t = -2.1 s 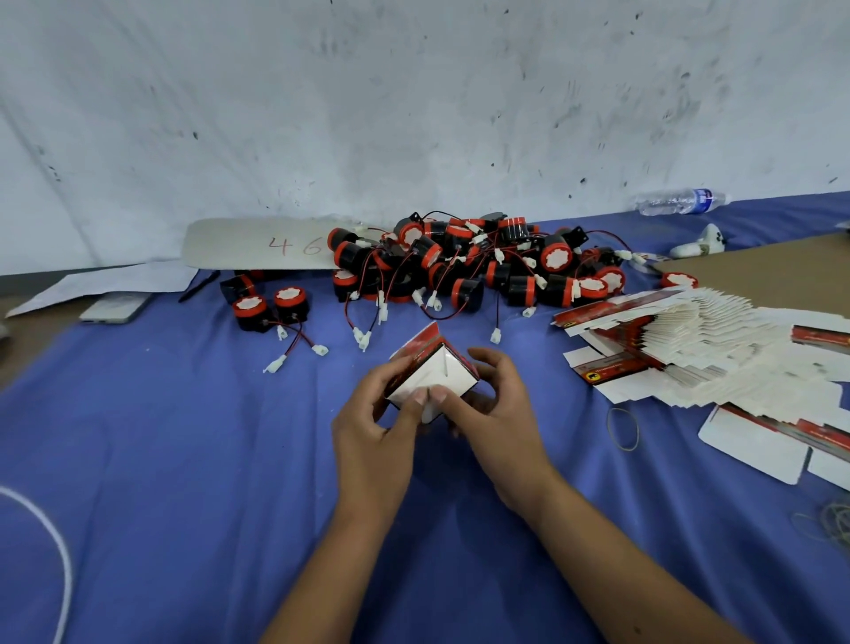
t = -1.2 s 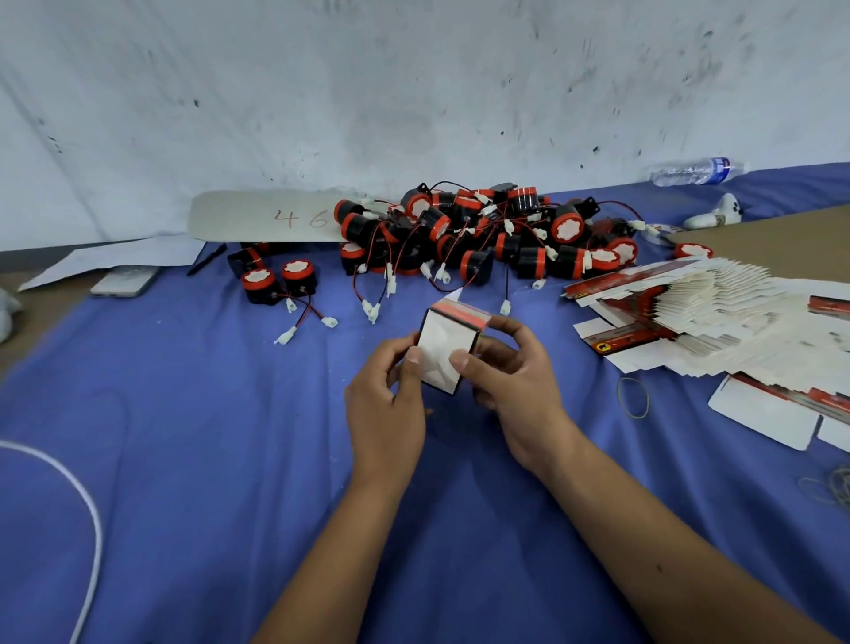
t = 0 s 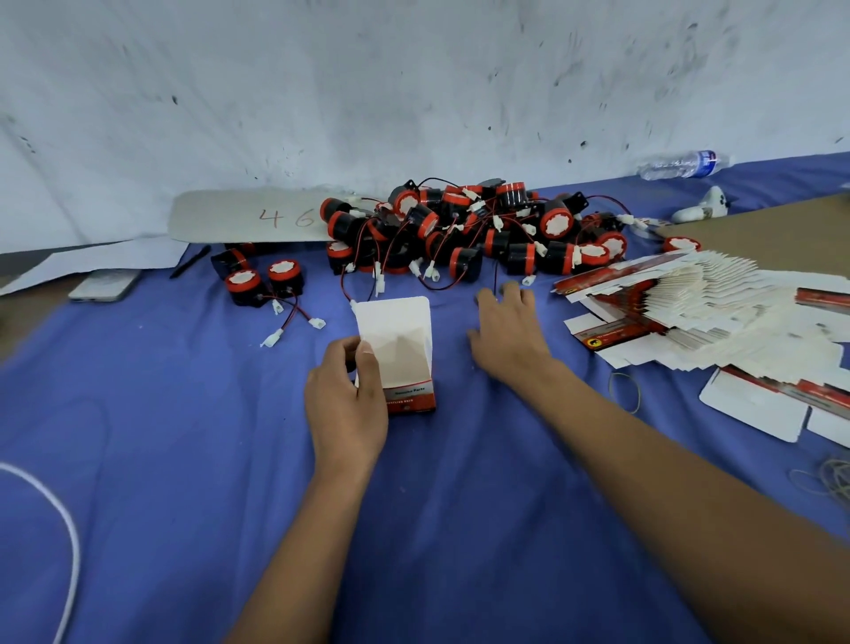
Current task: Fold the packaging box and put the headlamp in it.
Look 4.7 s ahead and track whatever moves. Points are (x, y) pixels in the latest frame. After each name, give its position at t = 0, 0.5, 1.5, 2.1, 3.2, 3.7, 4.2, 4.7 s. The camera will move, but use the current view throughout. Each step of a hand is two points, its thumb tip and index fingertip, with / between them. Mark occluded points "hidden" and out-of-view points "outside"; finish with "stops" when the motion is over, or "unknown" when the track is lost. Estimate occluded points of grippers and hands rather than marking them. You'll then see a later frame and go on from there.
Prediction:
red and white packaging box: (397, 365) (359, 360) (368, 355) (390, 359) (391, 357) (406, 363) (399, 346) (400, 352)
black and red headlamp: (495, 244) (481, 312) (497, 336) (488, 273) (391, 357) (401, 367) hidden hidden
black and red headlamp: (465, 264) (442, 294) stops
left hand: (356, 345)/(364, 342) (323, 340)/(323, 341) (341, 365)/(341, 355) (355, 358)/(361, 346) (368, 350)/(394, 353) (385, 358)/(387, 342) (390, 360)/(400, 360) (406, 360)/(402, 346)
right hand: (478, 329)/(488, 318) (424, 393)/(434, 399) (479, 311)/(495, 304) (535, 200)/(449, 263) (385, 356)/(398, 351) (463, 350)/(456, 345) (408, 357)/(396, 363) (418, 354)/(416, 363)

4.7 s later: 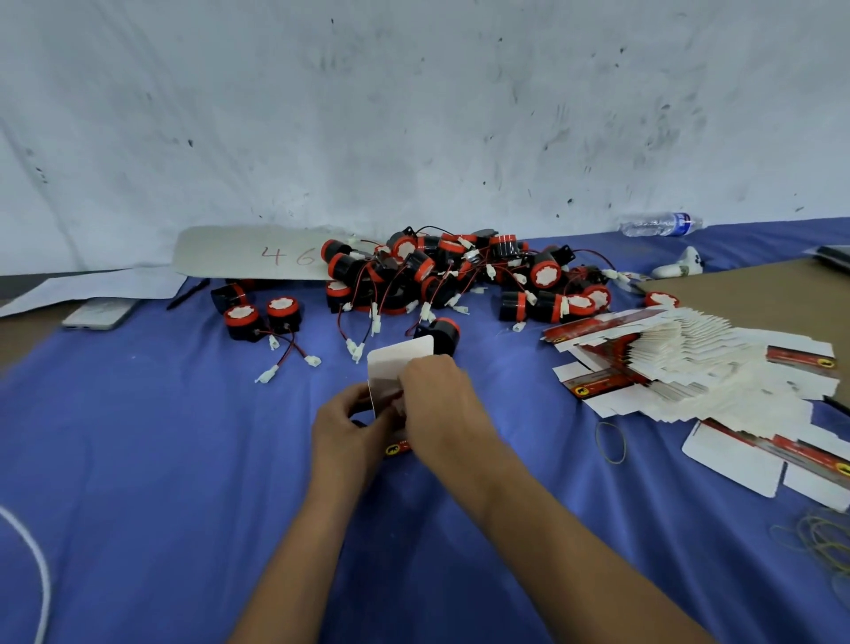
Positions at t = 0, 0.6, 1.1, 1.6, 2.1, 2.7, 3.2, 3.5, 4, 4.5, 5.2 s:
red and white packaging box: (396, 394) (397, 388) (406, 367) (403, 395) (404, 385) (403, 397) (411, 370) (423, 366) (408, 387) (412, 401) (414, 405)
left hand: (401, 402)/(397, 389) (397, 405)/(405, 396) (396, 419)/(403, 418) (406, 405)/(407, 392) (399, 423)/(407, 393) (413, 412)/(413, 388) (400, 419)/(416, 411) (403, 415)/(422, 387) (403, 413)/(402, 429) (411, 419)/(421, 402) (412, 419)/(427, 401)
right hand: (413, 396)/(411, 405) (411, 396)/(409, 403) (396, 398)/(390, 389) (422, 386)/(424, 373) (403, 399)/(397, 392) (413, 406)/(398, 403) (376, 386)/(388, 416) (386, 362)/(394, 398) (369, 361)/(403, 357) (379, 389)/(387, 390) (393, 377)/(388, 355)

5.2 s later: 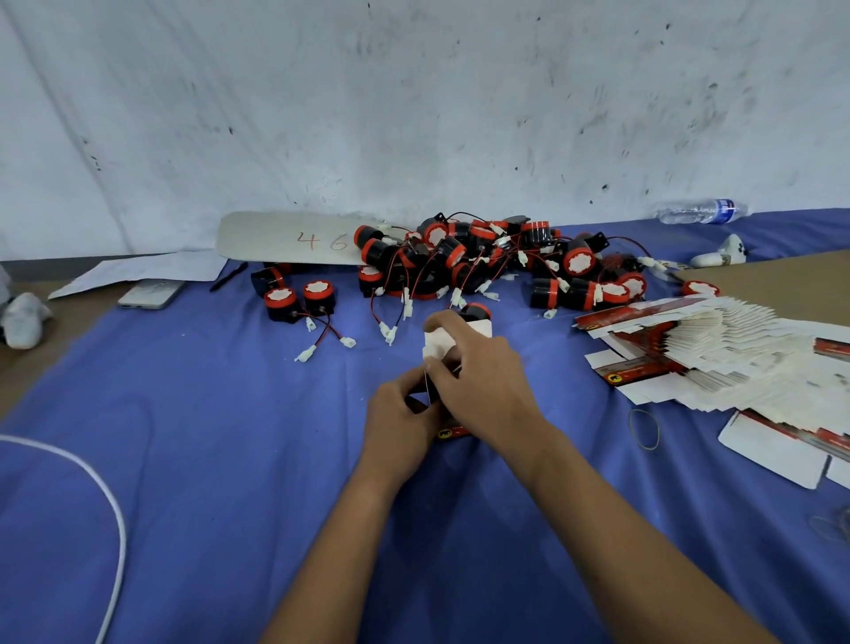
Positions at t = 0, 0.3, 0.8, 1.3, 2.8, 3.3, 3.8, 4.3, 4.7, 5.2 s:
red and white packaging box: (449, 385) (449, 384) (451, 379) (454, 377) (471, 399) (464, 417) stops
left hand: (447, 398)/(462, 382) (447, 390)/(462, 391) (442, 392)/(458, 383) (438, 417)/(459, 390) (452, 398)/(454, 383) (443, 408)/(461, 394) (458, 424)/(461, 406) (456, 432)/(458, 410) (460, 442)/(455, 393) (455, 446)/(453, 384)
right hand: (430, 357)/(425, 336) (438, 354)/(420, 343) (443, 372)/(439, 372) (445, 392)/(436, 407) (525, 357)/(516, 353) (488, 406)/(468, 390) (460, 430)/(468, 396) (457, 425)/(456, 395) (458, 423)/(454, 395) (458, 415)/(456, 387)

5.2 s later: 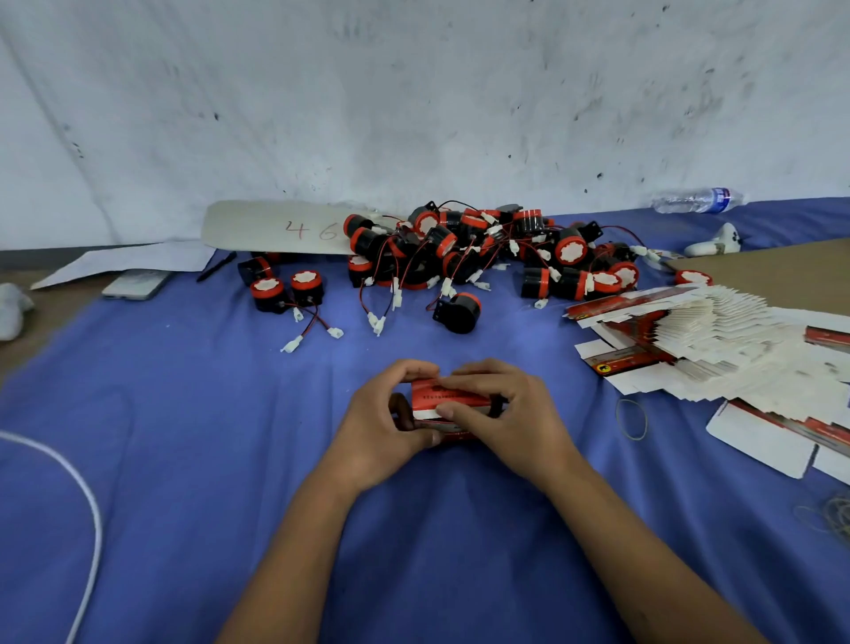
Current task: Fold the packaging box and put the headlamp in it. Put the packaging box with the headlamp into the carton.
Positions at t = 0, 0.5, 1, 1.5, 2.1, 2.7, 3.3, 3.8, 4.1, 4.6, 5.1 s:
red and white packaging box: (446, 408) (443, 401) (447, 397) (447, 399) outside outside hidden hidden hidden hidden hidden
red and white packaging box: hidden hidden hidden hidden hidden hidden hidden (704, 285) (722, 246) (437, 379) (433, 368)
left hand: (440, 437)/(438, 374) (427, 412)/(426, 392) (441, 412)/(427, 403) (441, 415)/(439, 407) outside outside outside (659, 326)/(658, 333) (659, 280)/(641, 239) (392, 369)/(416, 362) (426, 400)/(431, 375)
right hand: (442, 405)/(441, 377) (461, 401)/(453, 390) (464, 409)/(469, 395) (462, 411)/(471, 407) outside outside outside (696, 320)/(662, 305) (785, 257)/(772, 270) (493, 367)/(477, 361) (426, 418)/(474, 338)

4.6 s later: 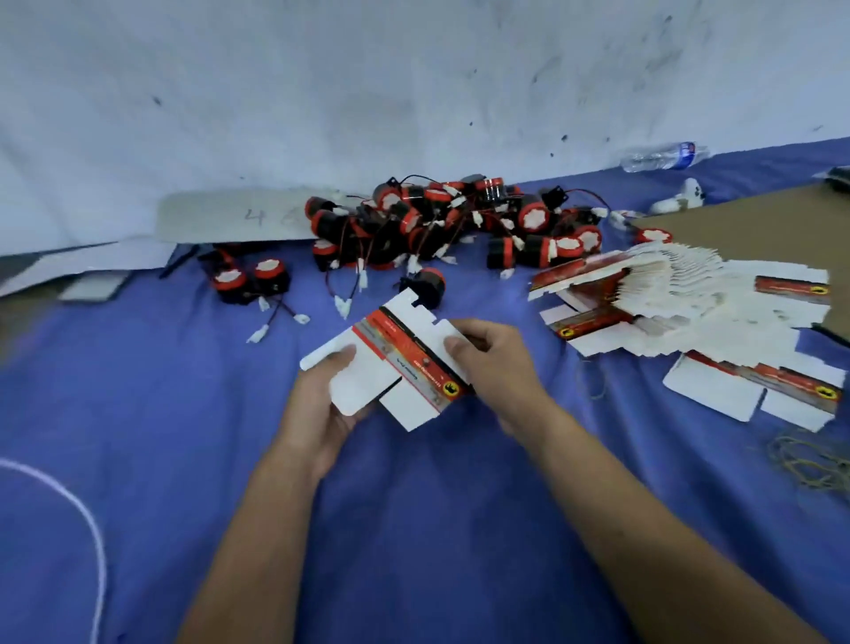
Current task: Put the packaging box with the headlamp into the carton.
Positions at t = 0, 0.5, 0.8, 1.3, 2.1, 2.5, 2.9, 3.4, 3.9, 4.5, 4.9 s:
red and white packaging box: (396, 357) (391, 347) (391, 343) (387, 343) (420, 340) (408, 336) (373, 342) (395, 352) (401, 364) (406, 356) (398, 363)
left hand: (351, 352)/(373, 342) (387, 378)/(389, 354) (374, 370)/(381, 350) (364, 355)/(352, 330) (435, 392)/(382, 299) (428, 376)/(361, 292) (338, 321)/(385, 329) (350, 309)/(396, 322) (401, 349)/(395, 306) (396, 362)/(401, 306) (412, 397)/(385, 304)
right hand: (450, 341)/(433, 337) (386, 396)/(431, 314) (396, 380)/(430, 308) (406, 368)/(427, 293) (435, 338)/(406, 333) (439, 334)/(404, 356) (432, 329)/(430, 305) (390, 380)/(411, 321) (390, 400)/(393, 353) (393, 394)/(396, 342) (392, 384)/(381, 346)

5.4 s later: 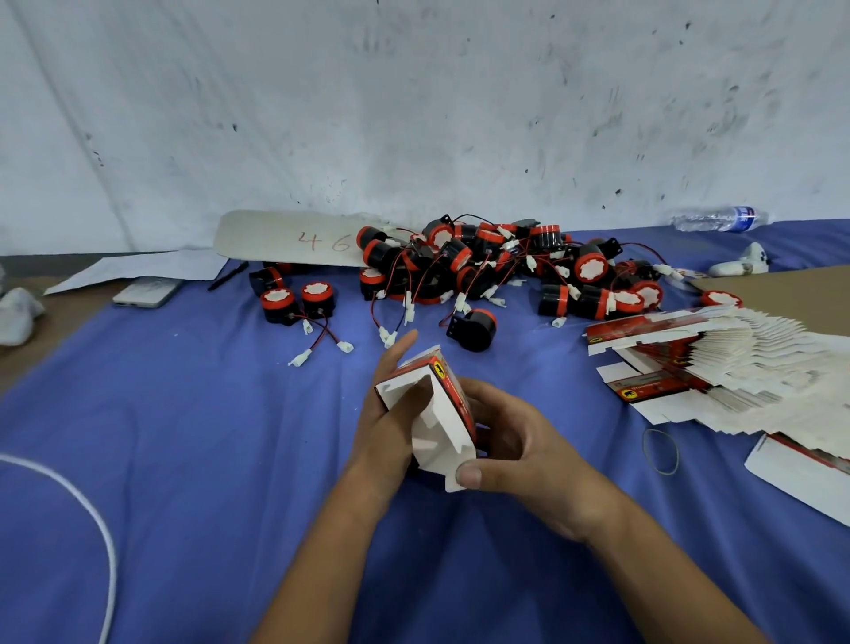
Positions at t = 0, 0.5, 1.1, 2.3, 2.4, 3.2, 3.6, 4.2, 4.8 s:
black and red headlamp: (473, 328) (473, 328) (473, 328) (473, 328) (473, 328) (473, 328) (473, 328) (467, 344) (452, 383)
red and white packaging box: (432, 414) (457, 401) (464, 394) (479, 391) (482, 392) (480, 391) (450, 403) (402, 392) (391, 392)
left hand: (435, 383)/(422, 336) (443, 375)/(451, 336) (436, 370)/(442, 338) (480, 428)/(466, 340) (478, 430)/(466, 342) (492, 443)/(464, 359) (419, 393)/(410, 376) (355, 405)/(364, 402) (346, 407)/(353, 402)
right hand: (451, 468)/(434, 382) (459, 428)/(458, 375) (473, 418)/(495, 375) (485, 386)/(474, 385) (486, 386)/(482, 399) (476, 422)/(489, 393) (450, 444)/(441, 426) (482, 362)/(462, 325) (453, 400)/(441, 344)

